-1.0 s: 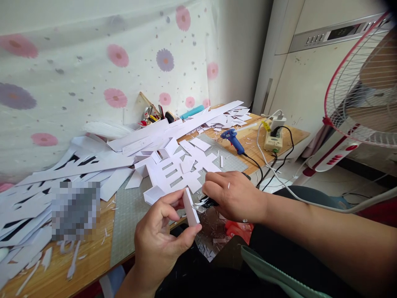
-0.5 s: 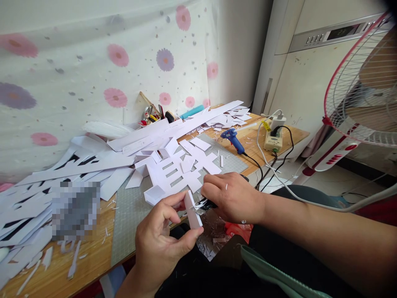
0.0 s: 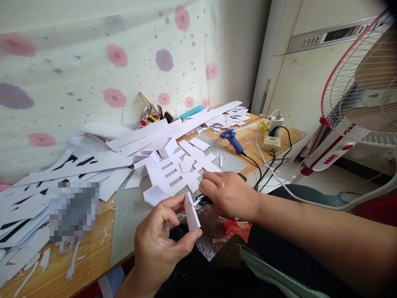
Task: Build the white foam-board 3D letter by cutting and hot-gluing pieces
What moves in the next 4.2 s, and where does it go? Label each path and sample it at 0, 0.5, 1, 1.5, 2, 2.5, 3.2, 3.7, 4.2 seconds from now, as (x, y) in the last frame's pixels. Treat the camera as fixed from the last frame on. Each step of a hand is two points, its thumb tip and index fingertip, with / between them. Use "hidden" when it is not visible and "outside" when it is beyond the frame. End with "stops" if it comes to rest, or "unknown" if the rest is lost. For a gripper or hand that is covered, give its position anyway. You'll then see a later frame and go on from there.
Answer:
small white rectangular foam-board piece: (192, 213) (191, 215) (189, 211) (192, 208) (186, 205) (185, 208) (197, 226) (183, 212) (185, 213)
black utility knife: (207, 199) (206, 198) (210, 181) (212, 194) (206, 203) (204, 205) (199, 189) (205, 212) (207, 212)
left hand: (193, 227)/(177, 229) (194, 228)/(176, 231) (191, 224)/(178, 220) (179, 208)/(187, 202) (190, 216)/(177, 216) (190, 220)/(172, 229) (199, 234)/(178, 239) (188, 222)/(168, 232) (190, 224)/(170, 233)
right hand: (207, 192)/(206, 193) (208, 191)/(205, 191) (209, 189)/(207, 187) (202, 207)/(200, 202) (202, 207)/(199, 199) (200, 208)/(197, 199) (196, 194)/(196, 189) (200, 214)/(196, 208) (200, 214)/(197, 208)

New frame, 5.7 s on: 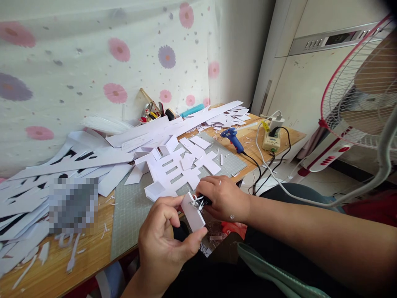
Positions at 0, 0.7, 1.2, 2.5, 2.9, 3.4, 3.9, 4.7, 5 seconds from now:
small white rectangular foam-board piece: (192, 213) (190, 212) (190, 214) (193, 218) (192, 223) (189, 215) (191, 217) (194, 222) (194, 212)
black utility knife: (205, 201) (204, 202) (207, 206) (207, 206) (203, 198) (209, 210) (210, 211) (205, 199) (197, 163)
left hand: (196, 223)/(177, 233) (197, 224)/(178, 234) (195, 223)/(174, 233) (197, 227)/(177, 236) (197, 236)/(178, 241) (192, 224)/(172, 234) (195, 227)/(176, 239) (199, 233)/(180, 243) (194, 220)/(183, 218)
right hand: (201, 203)/(199, 199) (199, 204)/(197, 198) (201, 205)/(197, 202) (201, 207)/(198, 203) (199, 199)/(198, 194) (203, 214)/(197, 210) (204, 212)/(198, 209) (198, 201)/(197, 196) (193, 167)/(197, 163)

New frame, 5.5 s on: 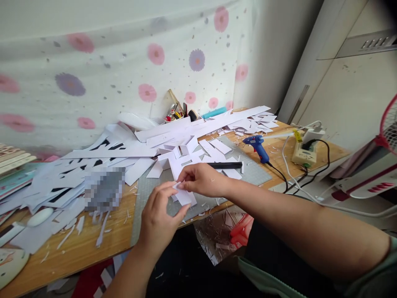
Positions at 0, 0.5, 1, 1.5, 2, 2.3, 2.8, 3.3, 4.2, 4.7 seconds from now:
small white rectangular foam-board piece: (182, 194) (171, 188) (171, 188) (170, 187) (168, 186) (157, 181) (171, 181) (163, 190) (167, 192) (164, 190)
blue hot glue gun: (256, 144) (256, 144) (256, 144) (256, 144) (256, 144) (256, 144) (251, 136) (219, 173) (215, 177) (213, 183)
left hand: (185, 202)/(179, 193) (164, 194)/(166, 187) (167, 194)/(170, 190) (167, 194)/(171, 191) (163, 184)/(160, 184) (159, 189)/(155, 187) (175, 194)/(169, 194) (166, 201)/(161, 200) (169, 204)/(165, 206) (166, 203)/(161, 207)
right hand: (179, 184)/(181, 184) (177, 188)/(177, 189) (178, 190)/(177, 192) (178, 191)/(177, 192) (244, 130)/(238, 132) (262, 157)/(275, 158) (252, 144)/(255, 141) (210, 193)/(211, 187) (209, 193)/(216, 187) (208, 199)/(216, 192)

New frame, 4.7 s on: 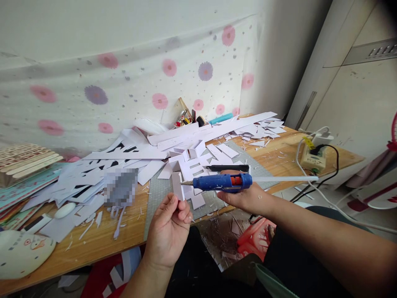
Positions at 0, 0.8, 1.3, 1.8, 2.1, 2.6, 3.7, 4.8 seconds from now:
small white rectangular foam-board piece: (178, 186) (172, 186) (177, 188) (180, 191) (179, 193) (182, 206) (177, 205) (185, 202)
blue hot glue gun: (222, 181) (219, 193) (223, 185) (228, 179) (229, 180) (230, 181) (233, 186) (261, 144)
left hand: (180, 198)/(175, 201) (174, 197)/(169, 200) (178, 199)/(172, 206) (180, 201)/(175, 207) (178, 203)/(173, 209) (176, 211)/(172, 216) (169, 212)/(168, 215) (178, 203)/(174, 203)
right hand: (218, 196)/(225, 190) (221, 204)/(228, 201) (220, 197)/(226, 195) (223, 192)/(228, 190) (225, 193)/(230, 190) (228, 199)/(234, 192) (234, 202)/(239, 193) (260, 150)/(263, 149)

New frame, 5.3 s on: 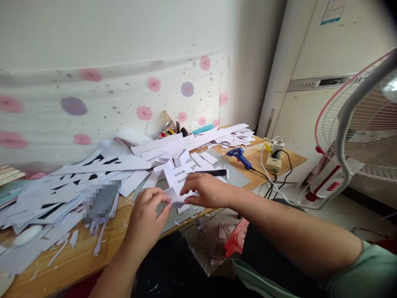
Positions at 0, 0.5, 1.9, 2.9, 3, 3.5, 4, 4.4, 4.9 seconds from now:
small white rectangular foam-board piece: (176, 199) (167, 190) (167, 198) stops
left hand: (169, 201)/(169, 202) (167, 189)/(167, 191) (159, 206)/(164, 197) stops
right hand: (186, 201)/(182, 197) (175, 192)/(171, 190) (176, 196)/(173, 197) (175, 197)/(172, 198) (175, 197)/(172, 198) (175, 197)/(171, 198) (177, 195)/(175, 195) (177, 198)/(173, 200) (175, 196)/(173, 198)

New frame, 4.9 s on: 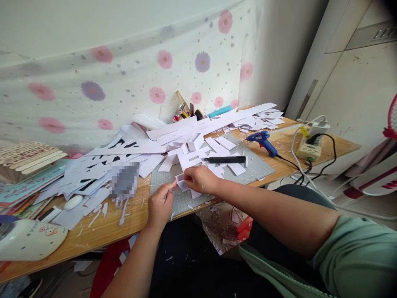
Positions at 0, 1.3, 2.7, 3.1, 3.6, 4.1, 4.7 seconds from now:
left hand: (170, 190)/(177, 181) (170, 190)/(178, 182) (174, 190)/(178, 180) (175, 190)/(180, 182) (175, 188)/(178, 181) (181, 163)/(181, 165) (182, 177)/(180, 175)
right hand: (188, 181)/(186, 182) (188, 181)/(185, 181) (209, 163)/(207, 165) (214, 159)/(212, 160) (226, 143)/(224, 145) (254, 155)/(245, 158) (245, 168)/(246, 169)

